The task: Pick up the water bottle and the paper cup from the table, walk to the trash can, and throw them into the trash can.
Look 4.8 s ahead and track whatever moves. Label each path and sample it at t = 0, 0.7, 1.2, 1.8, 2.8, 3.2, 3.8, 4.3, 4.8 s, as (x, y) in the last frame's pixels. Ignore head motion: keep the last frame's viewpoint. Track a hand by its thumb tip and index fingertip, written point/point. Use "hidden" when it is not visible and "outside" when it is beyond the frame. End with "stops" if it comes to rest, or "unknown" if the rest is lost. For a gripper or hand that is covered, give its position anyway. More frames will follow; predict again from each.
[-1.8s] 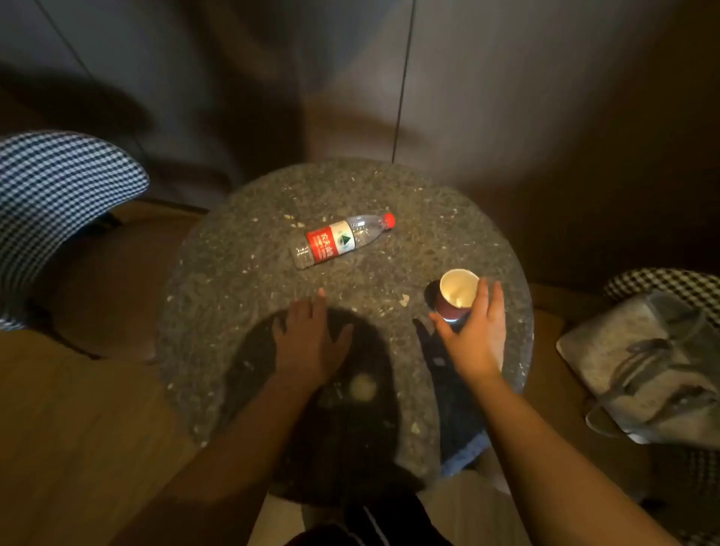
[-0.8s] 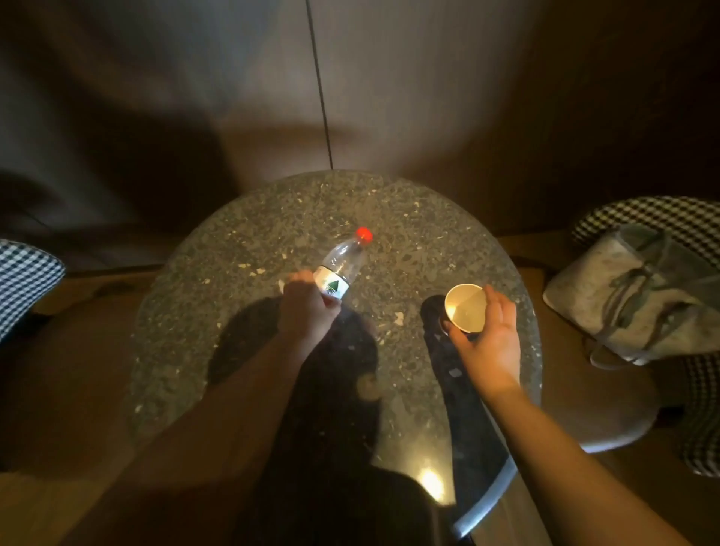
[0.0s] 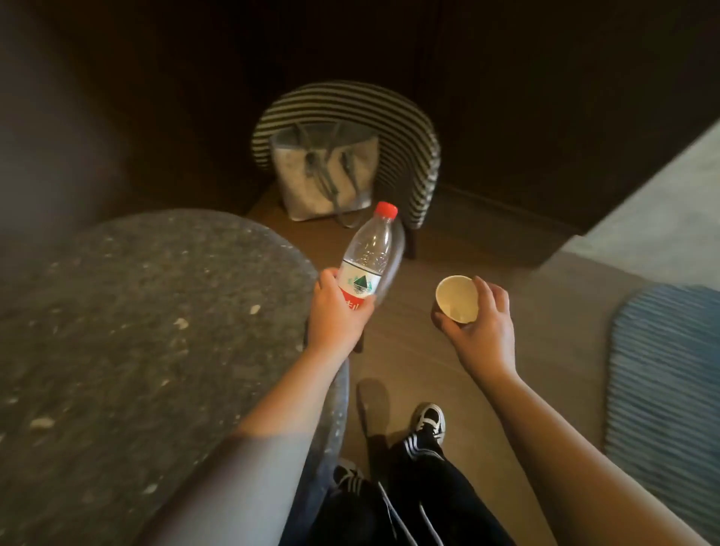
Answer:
clear water bottle with red cap: (361, 274) outside outside outside outside outside outside outside outside
red paper cup: (458, 302) outside outside outside outside outside outside outside outside
left hand: (373, 294)/(343, 276) outside outside outside outside outside outside outside outside
right hand: (436, 312)/(476, 275) outside outside outside outside outside outside outside outside

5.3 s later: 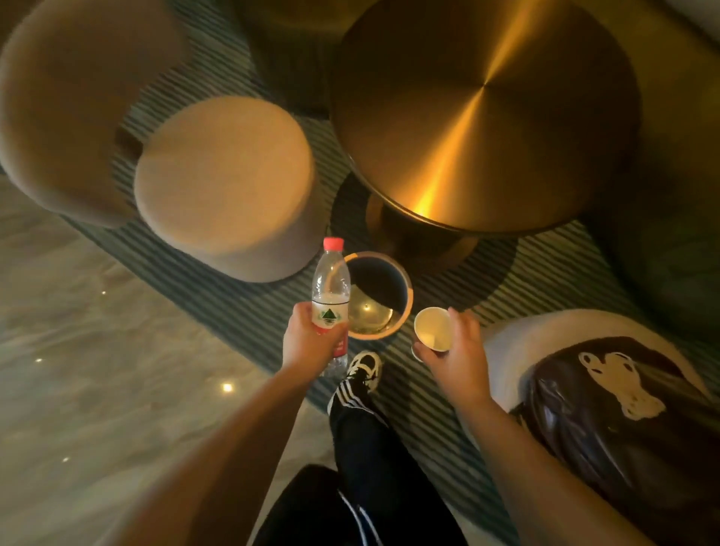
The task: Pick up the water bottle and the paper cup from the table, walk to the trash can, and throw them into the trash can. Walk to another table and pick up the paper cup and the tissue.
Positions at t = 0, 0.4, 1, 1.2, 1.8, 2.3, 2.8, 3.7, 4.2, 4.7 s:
clear water bottle with red cap: (331, 306) (346, 271) (351, 286) (351, 286) hidden hidden hidden hidden hidden hidden
red paper cup: (434, 332) (391, 254) (352, 258) (352, 258) hidden hidden hidden hidden hidden hidden
left hand: (347, 324)/(320, 307) (355, 284)/(345, 278) (325, 278)/(314, 254) (326, 266)/(321, 234) (454, 387)/(478, 324) outside outside outside outside outside
right hand: (414, 346)/(449, 308) (384, 283)/(407, 269) (379, 302)/(411, 291) (388, 321)/(424, 312) (472, 517)/(526, 534) outside outside outside outside outside

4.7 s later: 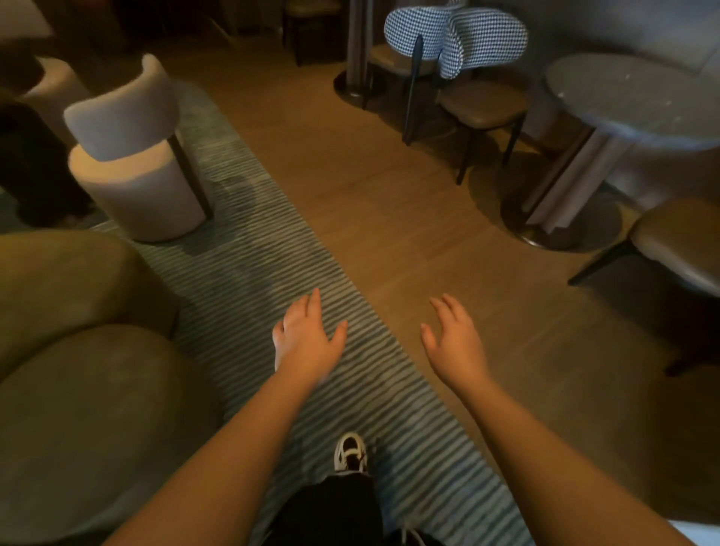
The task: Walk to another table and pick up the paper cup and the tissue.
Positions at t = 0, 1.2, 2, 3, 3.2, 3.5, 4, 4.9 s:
left hand: (342, 316)/(311, 285) (415, 59)/(396, 52) outside outside outside outside outside outside
right hand: (422, 324)/(432, 299) (447, 60)/(449, 55) outside outside outside outside outside outside

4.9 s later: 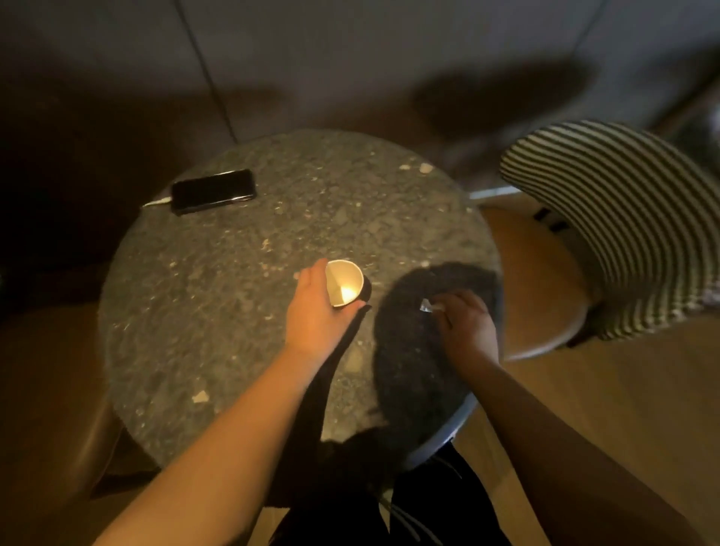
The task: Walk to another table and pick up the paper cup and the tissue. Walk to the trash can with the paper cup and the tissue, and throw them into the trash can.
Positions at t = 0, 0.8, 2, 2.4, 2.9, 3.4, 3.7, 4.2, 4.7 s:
red paper cup: (342, 285) outside outside outside outside outside hidden hidden hidden
crumpled white tissue: (429, 306) outside outside outside outside hidden hidden hidden hidden
left hand: (362, 301)/(326, 257) outside outside outside outside outside unknown
right hand: (439, 311)/(436, 301) outside outside outside outside unknown

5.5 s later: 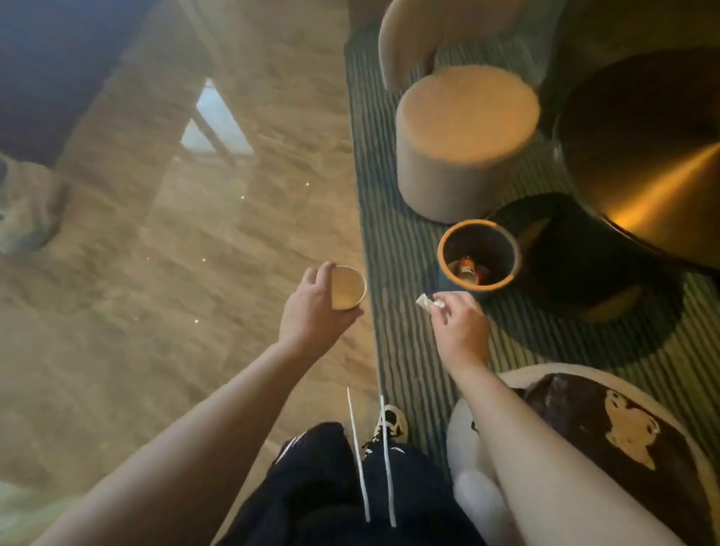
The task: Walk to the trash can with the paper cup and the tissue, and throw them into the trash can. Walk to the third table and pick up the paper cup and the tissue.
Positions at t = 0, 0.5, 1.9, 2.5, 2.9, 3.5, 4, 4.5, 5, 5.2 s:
red paper cup: (345, 289) (463, 178) hidden hidden hidden hidden hidden hidden hidden hidden
crumpled white tissue: (428, 302) (518, 230) hidden hidden hidden hidden hidden hidden hidden hidden
left hand: (361, 309)/(331, 264) (467, 194)/(468, 158) (497, 170)/(513, 154) (491, 253)/(537, 259) (437, 430)/(496, 461) outside unknown
right hand: (438, 304)/(435, 297) (523, 230)/(526, 229) (503, 221)/(530, 236) (445, 317)/(454, 351) (363, 476)/(353, 525) outside unknown

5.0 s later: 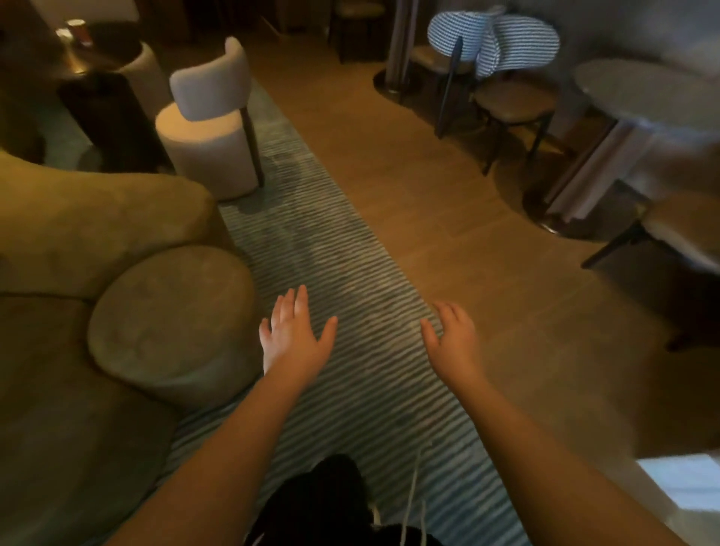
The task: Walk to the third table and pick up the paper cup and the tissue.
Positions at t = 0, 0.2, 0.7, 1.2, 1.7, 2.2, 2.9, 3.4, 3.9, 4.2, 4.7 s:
left hand: (331, 313)/(299, 282) (349, 246)/(319, 224) (358, 109)/(335, 99) (352, 58)/(332, 52) (319, 23)/(302, 19) (267, 1)/(251, 3) outside outside outside outside/(72, 2) (73, 21)/(69, 25)
right hand: (423, 321)/(433, 304) (426, 254)/(433, 243) (409, 119)/(414, 115) (389, 62)/(392, 61) (347, 31)/(348, 31) (292, 3)/(292, 4) outside outside outside (82, 2)/(75, 6) (68, 26)/(55, 28)

